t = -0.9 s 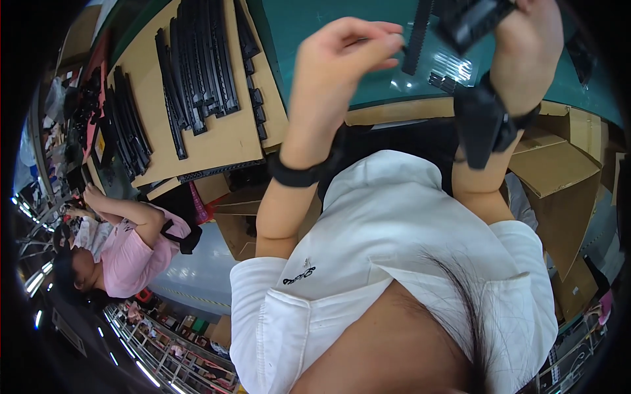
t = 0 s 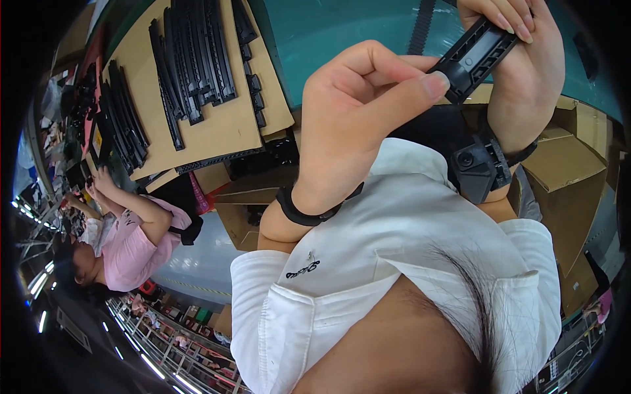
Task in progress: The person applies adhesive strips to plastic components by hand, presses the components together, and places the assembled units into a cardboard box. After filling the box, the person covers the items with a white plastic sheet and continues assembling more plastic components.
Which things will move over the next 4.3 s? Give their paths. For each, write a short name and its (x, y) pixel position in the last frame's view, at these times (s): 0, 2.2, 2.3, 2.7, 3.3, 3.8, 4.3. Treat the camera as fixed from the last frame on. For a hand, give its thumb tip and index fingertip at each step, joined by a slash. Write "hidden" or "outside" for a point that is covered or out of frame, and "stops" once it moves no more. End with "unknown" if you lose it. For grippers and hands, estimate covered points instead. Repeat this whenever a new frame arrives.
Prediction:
long black plastic trim piece: (490, 41) outside (453, 0) outside outside outside (492, 31)
clear backing sheet with black adhesive strips: (436, 32) (440, 28) (438, 35) (431, 32) (400, 11) (390, 10) (385, 13)
small black adhesive pad: hidden hidden hidden hidden hidden (403, 59) (404, 44)
left hand: (426, 85)/(416, 81) (422, 65)/(423, 55) (422, 73)/(425, 65) (423, 71)/(442, 50) (393, 53)/(404, 39) (397, 52)/(407, 47) (398, 45)/(391, 41)

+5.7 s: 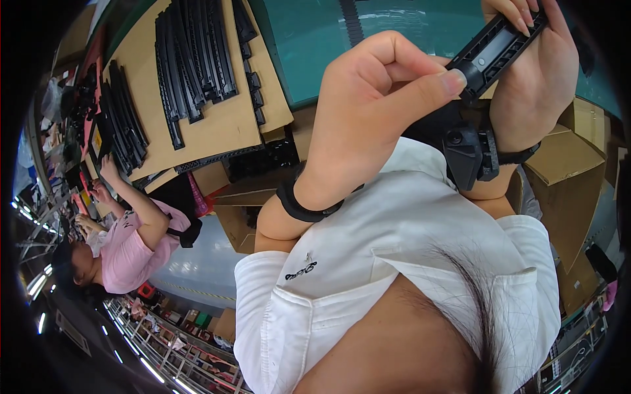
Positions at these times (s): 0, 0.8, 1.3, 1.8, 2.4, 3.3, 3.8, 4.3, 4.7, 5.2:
long black plastic trim piece: (508, 34) (496, 28) (216, 20) (231, 15) stops
large cardboard box with flaps: (557, 197) (557, 197) (557, 197) (557, 197) (531, 219) (534, 200) (534, 196) (538, 194) (543, 198) (538, 190)
bundle of black plastic trim pieces: hidden hidden hidden hidden hidden hidden (484, 142) (494, 140) (497, 153) (557, 206)
left hand: (454, 78)/(439, 72) (418, 50)/(399, 31) (233, 106)/(239, 100) (314, 98)/(312, 96) (486, 193)/(512, 190) (482, 177)/(508, 142) stops

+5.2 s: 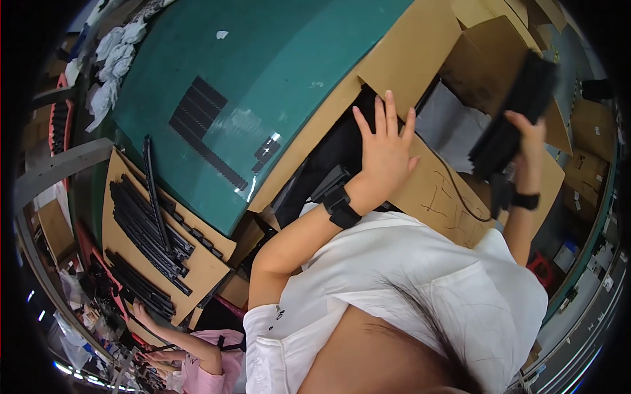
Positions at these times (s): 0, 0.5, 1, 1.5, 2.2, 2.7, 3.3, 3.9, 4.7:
large cardboard box with flaps: (479, 123) (469, 121) (470, 120) (473, 127) (477, 122) (472, 117) (472, 118) (472, 120) (459, 117)
bundle of black plastic trim pieces: (515, 113) outside outside (295, 6) stops
bundle of black plastic trim pieces: hidden hidden hidden hidden hidden (427, 94) (436, 100) (490, 113) outside
right hand: (514, 113)/(520, 100) outside (262, 3)/outside unknown

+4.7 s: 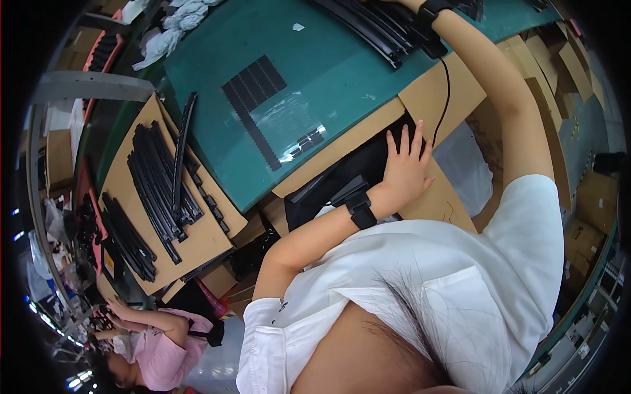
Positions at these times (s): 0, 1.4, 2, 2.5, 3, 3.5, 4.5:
large cardboard box with flaps: (471, 158) (501, 169) (491, 168) (502, 174) stops
white plastic sheet: (463, 167) (465, 149) (454, 165) (451, 134) (432, 164) (432, 166) (436, 163)
white plastic sheet: hidden hidden hidden hidden hidden (465, 184) (478, 170)
left hand: (428, 178)/(426, 141) (430, 184)/(433, 147) (426, 178)/(430, 144) (458, 189)/(474, 160) (435, 190)/(445, 166) stops
right hand: outside (467, 152)/(466, 149) (462, 153)/(461, 155) (465, 182)/(444, 164) (466, 185)/(463, 187) (469, 189)/(464, 188) (486, 166)/(484, 172)

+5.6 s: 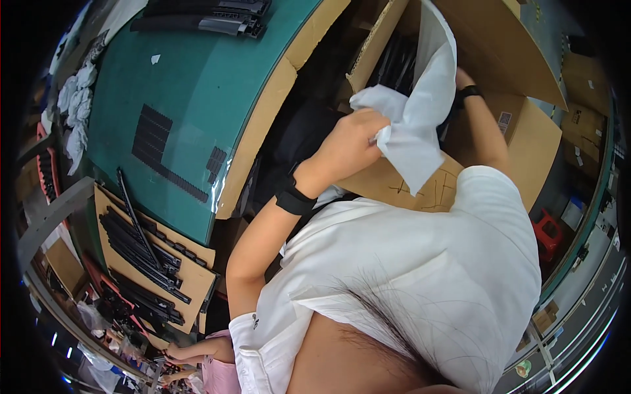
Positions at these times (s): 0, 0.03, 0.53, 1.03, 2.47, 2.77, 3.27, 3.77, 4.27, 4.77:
bundle of black plastic trim pieces: (399, 61) (399, 61) (387, 73) (393, 73) outside outside outside (211, 15) stops
white plastic sheet: (378, 102) (376, 103) (366, 117) (366, 118) (364, 111) (347, 109) (342, 110) (361, 114) (360, 133) (356, 133)
white plastic sheet: (426, 103) (428, 102) (431, 95) (432, 96) (431, 100) (346, 64) (351, 71) (414, 91) (430, 122) (398, 110)
left hand: (386, 141)/(384, 136) (389, 142)/(386, 136) (392, 159)/(387, 151) (396, 156)/(388, 151) (400, 144)/(388, 141) (390, 132)/(390, 115) (387, 133)/(389, 114) (385, 155)/(383, 148) (389, 183)/(379, 176) (383, 183)/(376, 174)
right hand: (433, 55)/(432, 63) (429, 53)/(429, 61) (383, 57)/(389, 59) (382, 63)/(403, 63) unknown

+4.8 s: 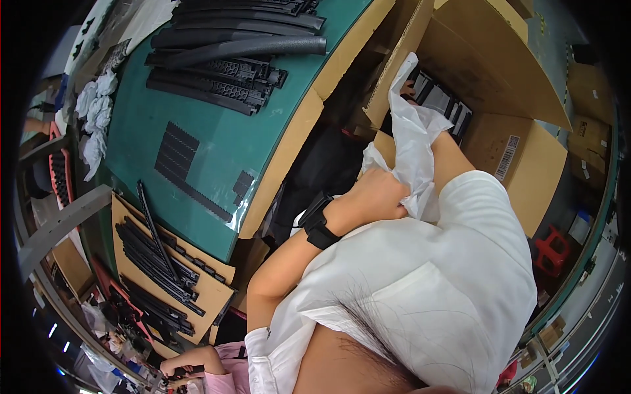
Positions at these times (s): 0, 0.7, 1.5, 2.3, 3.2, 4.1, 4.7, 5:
bundle of black plastic trim pieces: (412, 91) (420, 94) (502, 69) (218, 20) (226, 33) stops
small bundle of black plastic trim pieces: hidden hidden hidden hidden (398, 100) (401, 83) (404, 83) (432, 96)
white plastic sheet: (375, 160) (380, 157) (372, 156) (376, 151) (390, 162) (391, 154) (390, 153) (400, 152)
white plastic sheet: (414, 138) (421, 137) (450, 144) (433, 142) (454, 143) (424, 162) (417, 158) (437, 181)
left hand: (398, 208)/(392, 199) (400, 205)/(396, 197) (400, 198)/(393, 194) (416, 192)/(400, 187) (405, 214)/(409, 202) (409, 200)/(408, 180) (410, 198)/(408, 176) (416, 194)/(415, 174)
right hand: (398, 89)/(411, 90) (407, 90)/(425, 93) (484, 81)/(482, 72) (203, 43)/(196, 6) (580, 57)/(575, 48) (390, 88)/(411, 89) (397, 89)/(408, 89) (423, 105)/(423, 100)

